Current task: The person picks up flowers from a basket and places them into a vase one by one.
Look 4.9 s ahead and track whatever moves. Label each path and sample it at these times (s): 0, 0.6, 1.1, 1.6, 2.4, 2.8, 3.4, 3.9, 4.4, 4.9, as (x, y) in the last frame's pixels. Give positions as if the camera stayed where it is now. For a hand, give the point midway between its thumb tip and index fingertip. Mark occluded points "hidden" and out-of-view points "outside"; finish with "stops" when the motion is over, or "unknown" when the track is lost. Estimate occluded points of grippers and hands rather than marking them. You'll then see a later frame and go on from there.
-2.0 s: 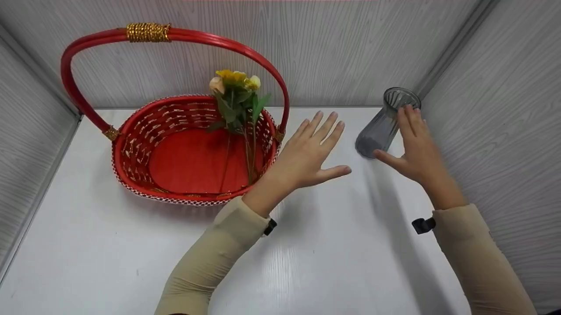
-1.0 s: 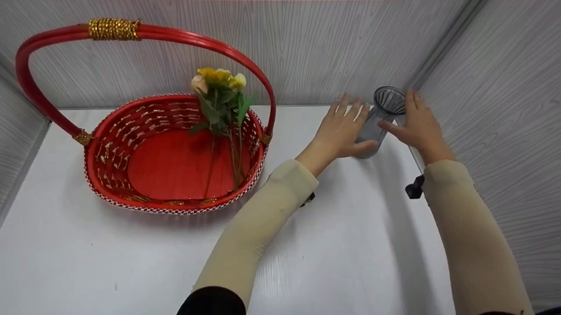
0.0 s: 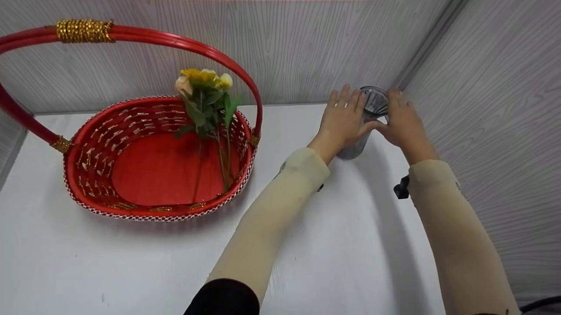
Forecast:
gray glass vase: (363, 124) (353, 129) (346, 130) (339, 131) (324, 133) (319, 134) (312, 136) stops
left hand: (366, 105) (355, 100) (347, 101) (340, 102) (323, 105) unknown
right hand: (375, 102) (365, 105) (358, 105) (351, 107) (335, 109) unknown

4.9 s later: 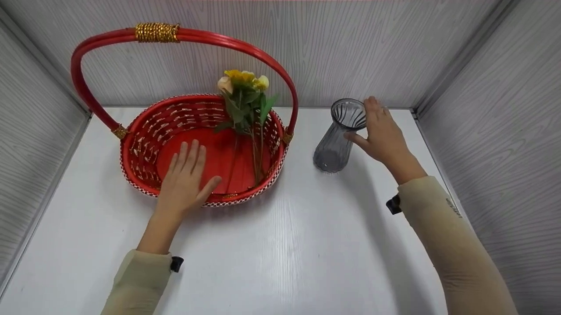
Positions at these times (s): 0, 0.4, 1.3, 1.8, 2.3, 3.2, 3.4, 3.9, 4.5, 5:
left hand: (208, 160) (190, 159) (179, 160) stops

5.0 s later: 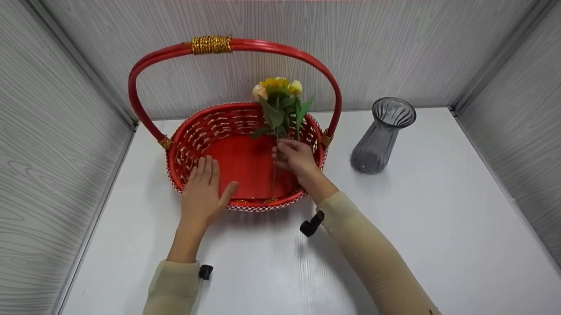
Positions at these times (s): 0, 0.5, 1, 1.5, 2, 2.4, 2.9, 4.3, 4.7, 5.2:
yellow sunflower with stem: (277, 129) (279, 132) (288, 124) (306, 110) (305, 122) (311, 143) (318, 159) (380, 145) (398, 128) (434, 96)
right hand: (273, 139) (274, 139) (279, 137) (294, 129) (300, 134) (308, 157) (317, 174) (366, 171) (380, 150) (408, 116)

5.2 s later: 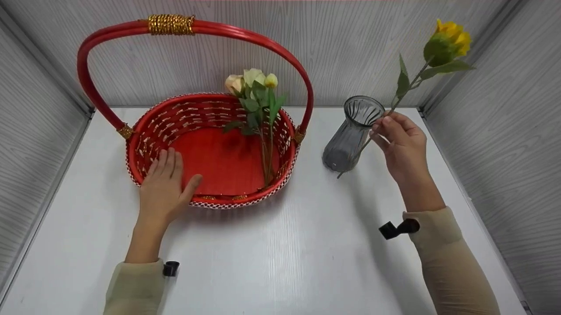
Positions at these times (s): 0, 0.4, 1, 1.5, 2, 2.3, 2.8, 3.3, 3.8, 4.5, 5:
yellow sunflower with stem: (404, 94) (428, 78) (450, 62) (457, 63) (445, 58) (433, 58) (404, 65) (390, 72) (381, 78) (371, 89) (363, 104)
right hand: (379, 114) (400, 93) (421, 74) (425, 73) (415, 72) (406, 72) (385, 78) (375, 84) (366, 91) (364, 97) (361, 97)

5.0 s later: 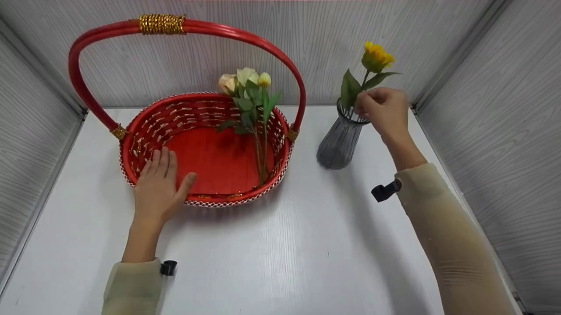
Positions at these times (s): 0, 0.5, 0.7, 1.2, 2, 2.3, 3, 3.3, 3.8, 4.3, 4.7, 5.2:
pale yellow tulip with stem: (265, 122) (265, 122) (265, 122) (265, 121) (253, 131) (251, 131) (255, 122) (254, 125) (258, 128) (267, 132) (277, 140) (292, 140)
left hand: (181, 159) (179, 157) (170, 152) (164, 156) stops
right hand: (353, 95) (281, 130) (258, 130) (256, 118) (249, 122) (247, 123) (249, 120) (248, 123) (253, 127) (261, 134) (273, 141) (288, 146)

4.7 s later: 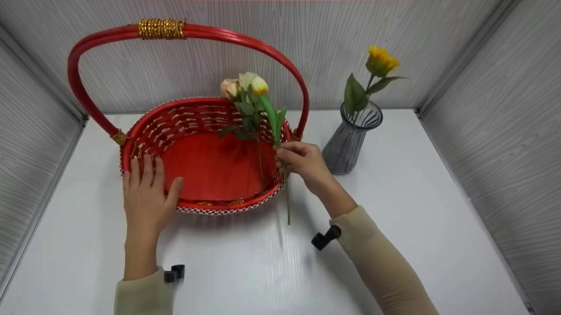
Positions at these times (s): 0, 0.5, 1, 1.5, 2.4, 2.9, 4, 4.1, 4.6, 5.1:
pale yellow tulip with stem: (278, 146) (293, 147) (317, 145) (353, 126) (402, 98) (439, 74) (445, 76) (441, 78) (414, 85) (403, 88)
right hand: (274, 148) (290, 153) (311, 157) (337, 138) (382, 102) (414, 80) (420, 81) (418, 82) (393, 91) (380, 95)

